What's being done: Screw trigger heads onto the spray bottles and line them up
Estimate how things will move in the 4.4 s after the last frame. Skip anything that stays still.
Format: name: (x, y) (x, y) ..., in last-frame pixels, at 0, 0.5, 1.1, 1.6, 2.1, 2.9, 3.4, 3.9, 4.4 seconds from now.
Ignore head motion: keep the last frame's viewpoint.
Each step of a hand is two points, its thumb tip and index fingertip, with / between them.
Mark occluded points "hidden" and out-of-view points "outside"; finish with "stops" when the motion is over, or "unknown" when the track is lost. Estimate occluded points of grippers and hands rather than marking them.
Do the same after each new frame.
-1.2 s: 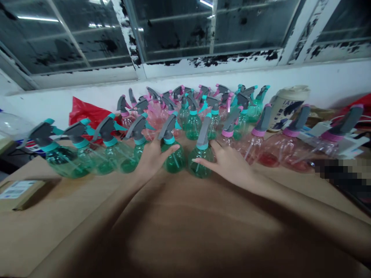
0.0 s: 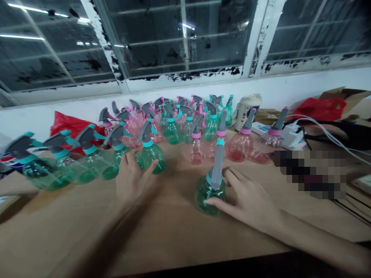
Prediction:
green spray bottle: (212, 190) (204, 188) (203, 188) (202, 184) (199, 175) stops
left hand: (155, 160)/(140, 149) (154, 157)/(142, 146) (215, 191)/(205, 154) (207, 169)/(207, 168) (202, 162)/(205, 164) (203, 165)/(204, 169) (203, 166)/(208, 163) (203, 167)/(206, 168) (203, 166)/(210, 167)
right hand: (210, 201)/(220, 184) (201, 200)/(210, 182) (195, 203)/(200, 174) (210, 208)/(206, 177) (222, 180)/(217, 176) (219, 183)/(212, 171) (220, 185)/(213, 171) stops

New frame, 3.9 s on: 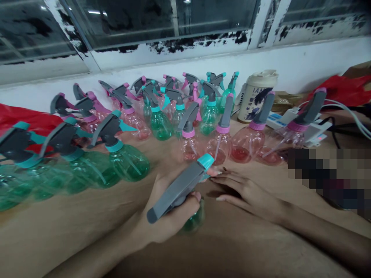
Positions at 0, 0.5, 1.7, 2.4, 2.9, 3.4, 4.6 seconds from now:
left hand: (197, 193)/(202, 195) (196, 193)/(208, 191) (193, 191)/(203, 189) (192, 193)/(202, 189) (193, 195)/(200, 186) (195, 191)/(201, 188) (200, 188)/(204, 181)

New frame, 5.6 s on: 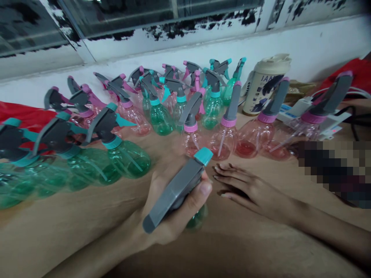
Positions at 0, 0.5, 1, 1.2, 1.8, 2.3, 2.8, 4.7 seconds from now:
green spray bottle: (191, 205) (193, 203) (195, 215) (194, 213) (159, 170) (160, 156) (156, 150) (157, 155)
pink spray bottle: (191, 139) (191, 139) (191, 139) (191, 139) (191, 139) (189, 148) (188, 149) (230, 260)
left hand: (205, 184)/(210, 183) (214, 192)/(216, 170) (199, 205)/(192, 179) (186, 199)/(183, 183) (163, 162)/(150, 144) (161, 147)/(152, 134) (157, 141)/(153, 134) (215, 191)/(214, 193)
right hand: (227, 197)/(215, 178) (227, 196)/(214, 177) (227, 197)/(214, 178) (226, 197)/(215, 179) (213, 163)/(210, 144) (184, 140)/(198, 119) (181, 142)/(199, 138) (244, 191)/(239, 179)

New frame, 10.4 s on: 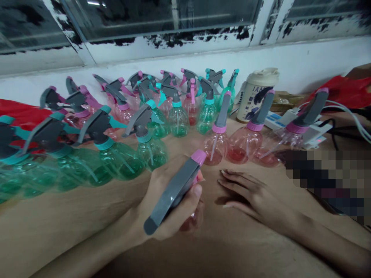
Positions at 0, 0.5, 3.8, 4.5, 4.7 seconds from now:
pink spray bottle: (188, 208) (188, 208) (190, 221) (188, 199) (186, 178)
left hand: (196, 187)/(203, 186) (194, 189)/(209, 177) (207, 190)/(204, 162) (187, 198)/(175, 160) (171, 200)/(167, 179)
right hand: (228, 203)/(220, 182) (230, 205)/(220, 182) (217, 231)/(208, 191) (182, 215)/(194, 179) (178, 192)/(195, 163)

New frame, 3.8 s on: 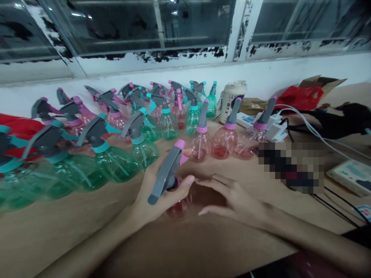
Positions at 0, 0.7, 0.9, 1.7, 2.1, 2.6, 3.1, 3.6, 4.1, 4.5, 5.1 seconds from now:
pink spray bottle: (177, 194) (177, 183) (175, 169) (173, 149) (172, 148) stops
pink spray bottle: (201, 141) (201, 141) (201, 141) (201, 141) (201, 141) (201, 141) (200, 142) (202, 156) (191, 197) (184, 199) (181, 194)
left hand: (192, 175)/(189, 155) (177, 186)/(166, 156) (164, 191)/(160, 174) (186, 207)/(190, 194) (185, 206)/(190, 193) (184, 205)/(189, 192) (180, 207)/(187, 196) (183, 189)/(185, 180) (205, 175)/(194, 148) (186, 175)/(196, 159) (187, 177)/(193, 164)
right hand: (204, 212)/(196, 182) (174, 200)/(183, 172) (170, 183)/(183, 159) (169, 158)/(181, 139) (165, 157)/(180, 135) (208, 147)/(213, 137) (197, 146)/(207, 130) (198, 165)/(209, 148) (181, 219)/(195, 178) (197, 214)/(191, 177) (205, 182)/(198, 171)

